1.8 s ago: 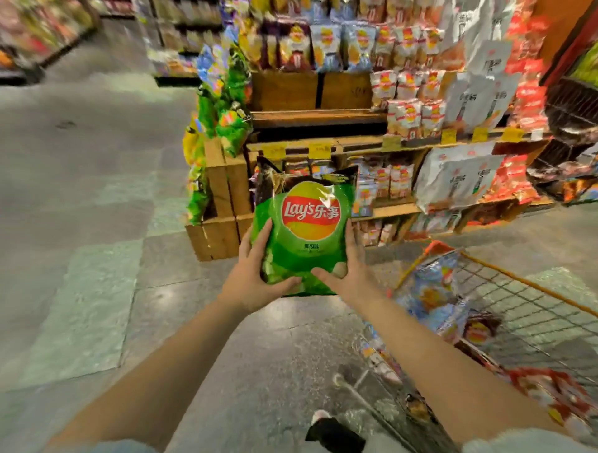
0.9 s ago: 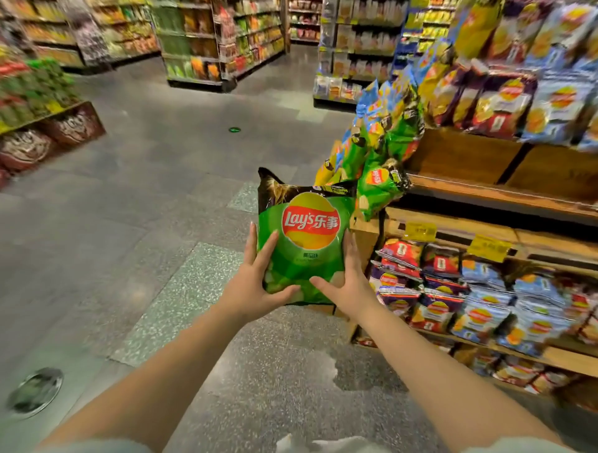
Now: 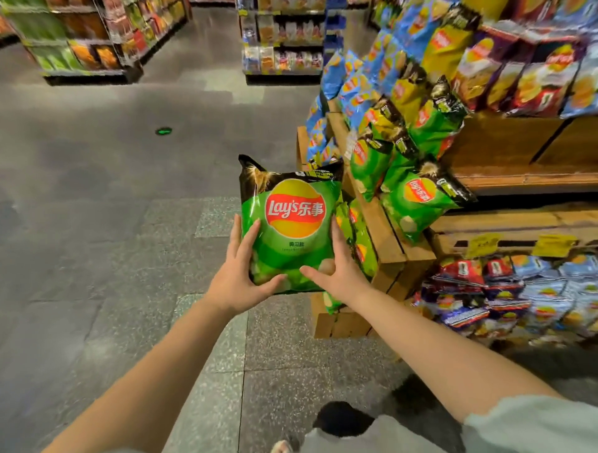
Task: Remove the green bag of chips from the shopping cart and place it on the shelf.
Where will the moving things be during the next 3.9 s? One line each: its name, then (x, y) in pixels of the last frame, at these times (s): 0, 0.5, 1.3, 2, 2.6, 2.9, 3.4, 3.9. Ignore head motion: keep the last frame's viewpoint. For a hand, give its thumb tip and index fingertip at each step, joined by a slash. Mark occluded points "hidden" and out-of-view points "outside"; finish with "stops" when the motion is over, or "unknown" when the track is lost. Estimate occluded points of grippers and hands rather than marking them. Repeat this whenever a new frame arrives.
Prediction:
green Lay's chip bag: (292, 227) (329, 187) (412, 199) (409, 226) (405, 233) (402, 237) (393, 240) (393, 243)
left hand: (287, 282)/(260, 220) (314, 197)/(304, 151) (376, 174)/(394, 137) (370, 192)/(400, 164) (370, 202)/(400, 179) (367, 206)/(395, 179) (362, 209)/(388, 180) (367, 213)/(389, 183)
right hand: (299, 266)/(332, 213) (323, 194)/(357, 160) (379, 181)/(425, 164) (369, 199)/(414, 191) (372, 208)/(410, 203) (376, 217)/(407, 209) (378, 217)/(414, 214) (371, 219)/(411, 226)

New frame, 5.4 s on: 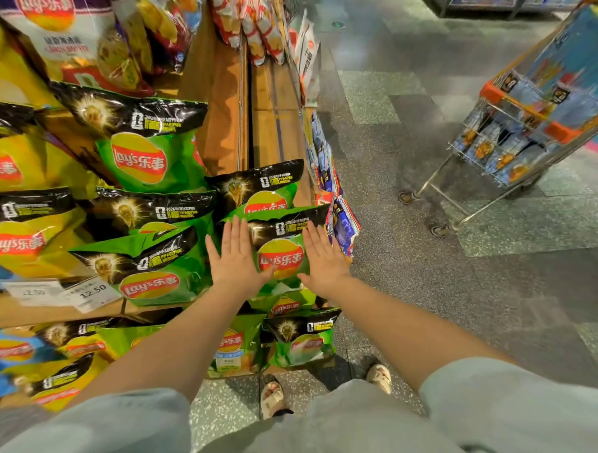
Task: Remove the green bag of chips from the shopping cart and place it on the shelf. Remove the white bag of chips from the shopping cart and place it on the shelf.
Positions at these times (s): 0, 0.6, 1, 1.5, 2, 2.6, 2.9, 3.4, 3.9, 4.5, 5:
green Lay's chip bag: (278, 252) (269, 251) (255, 256) (255, 256) hidden hidden hidden hidden hidden hidden hidden
left hand: (278, 259)/(241, 216) (323, 255)/(298, 211) (423, 242)/(402, 201) (565, 225)/(564, 179) (593, 199)/(596, 158) outside outside outside outside outside outside
right hand: (298, 273)/(306, 226) (317, 258)/(329, 214) (420, 238)/(426, 197) (563, 225)/(575, 191) outside outside outside outside outside outside outside

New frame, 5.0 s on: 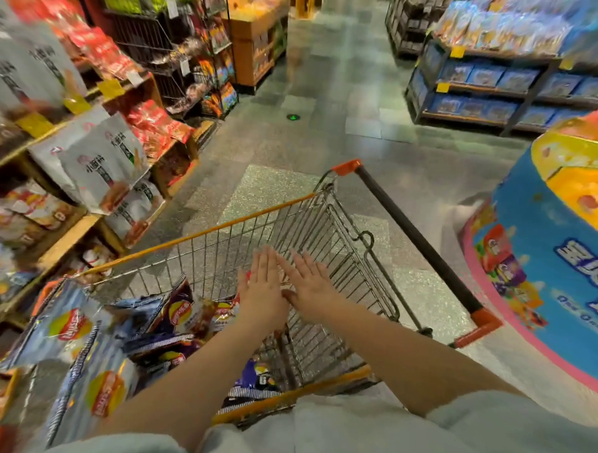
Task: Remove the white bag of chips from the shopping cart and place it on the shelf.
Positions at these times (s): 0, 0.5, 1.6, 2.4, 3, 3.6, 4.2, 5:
white and red Lay's chip bag: (266, 301) (266, 301) (269, 311) (266, 304) (255, 262) (196, 233) outside outside
left hand: (280, 286)/(265, 247) (290, 282)/(270, 243) (262, 332)/(255, 297) (268, 323)/(267, 284) (272, 282)/(245, 238) (214, 267)/(169, 210) outside unknown
right hand: (284, 285)/(280, 251) (293, 279)/(287, 246) (273, 332)/(276, 295) (270, 324)/(274, 282) (268, 288)/(270, 233) (229, 283)/(231, 202) outside outside

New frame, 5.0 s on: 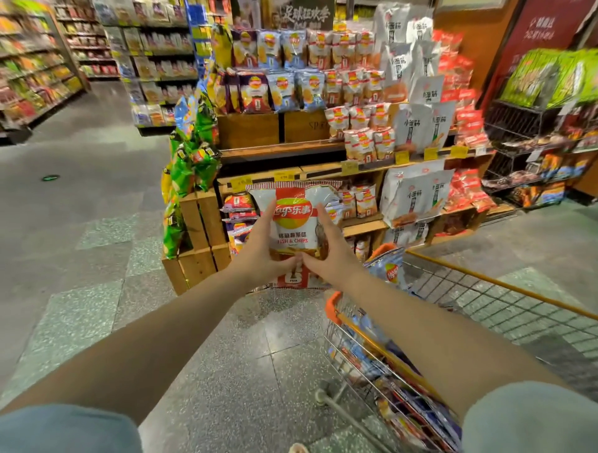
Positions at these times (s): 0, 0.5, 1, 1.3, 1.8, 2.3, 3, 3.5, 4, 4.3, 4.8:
white and red Lay's chip bag: (293, 232) (282, 169) (276, 155) (275, 142) (290, 140) (329, 127) (331, 127) (336, 138) (334, 147) stops
left hand: (300, 257)/(275, 198) (288, 184)/(266, 137) (278, 165)/(264, 127) (272, 150)/(265, 118) (287, 143)/(283, 119) (330, 129)/(324, 109) (334, 125)/(328, 110) (339, 136)/(329, 124) (338, 144)/(328, 136) (335, 151)/(326, 141) (339, 159)/(332, 140)
right hand: (298, 251)/(317, 198) (286, 183)/(304, 140) (276, 165)/(295, 131) (273, 150)/(290, 120) (286, 144)/(305, 123) (328, 129)/(343, 108) (334, 128)/(344, 113) (338, 136)/(345, 121) (340, 145)/(342, 135) (340, 151)/(339, 138) (346, 155)/(345, 139)

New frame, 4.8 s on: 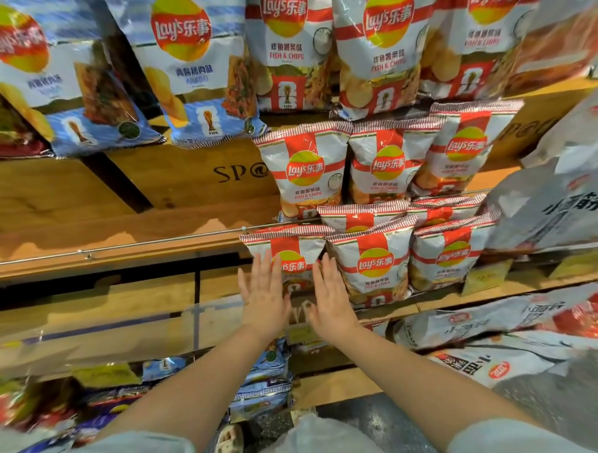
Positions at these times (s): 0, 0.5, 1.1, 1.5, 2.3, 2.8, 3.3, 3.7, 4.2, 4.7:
left hand: (290, 307)/(274, 248) (291, 277)/(281, 235) (279, 296)/(260, 250) (235, 309)/(204, 263) (123, 393)/(63, 361) outside outside unknown
right hand: (309, 302)/(312, 258) (307, 279)/(304, 236) (289, 287)/(292, 245) (243, 304)/(246, 260) (136, 383)/(148, 330) outside outside unknown

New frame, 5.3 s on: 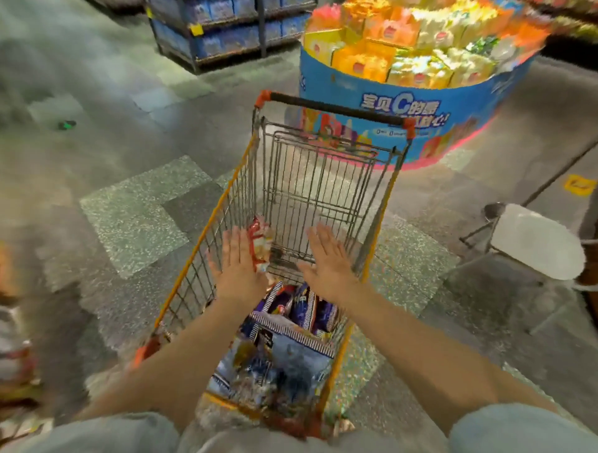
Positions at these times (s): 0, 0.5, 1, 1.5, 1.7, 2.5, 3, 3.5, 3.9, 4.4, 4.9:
white and red Lay's chip bag: (259, 239) (259, 239) (259, 239) (259, 239) (259, 239) (244, 234) (243, 234) (252, 232) (258, 214) (161, 225) outside
left hand: (264, 268)/(237, 227) (260, 255)/(230, 218) (273, 235)/(245, 210) (277, 238)/(249, 221) (270, 243)/(248, 223) (266, 260)/(242, 244) (270, 261)/(239, 245) (275, 247)/(242, 235) (291, 219)/(232, 208) (211, 225)/(123, 248) outside
right hand: (299, 260)/(309, 224) (298, 242)/(300, 203) (284, 225)/(280, 191) (282, 232)/(272, 203) (281, 242)/(270, 219) (249, 251)/(240, 221) (243, 240)/(237, 216) (255, 230)/(239, 208) (258, 218)/(238, 187) (189, 197)/(170, 163) outside

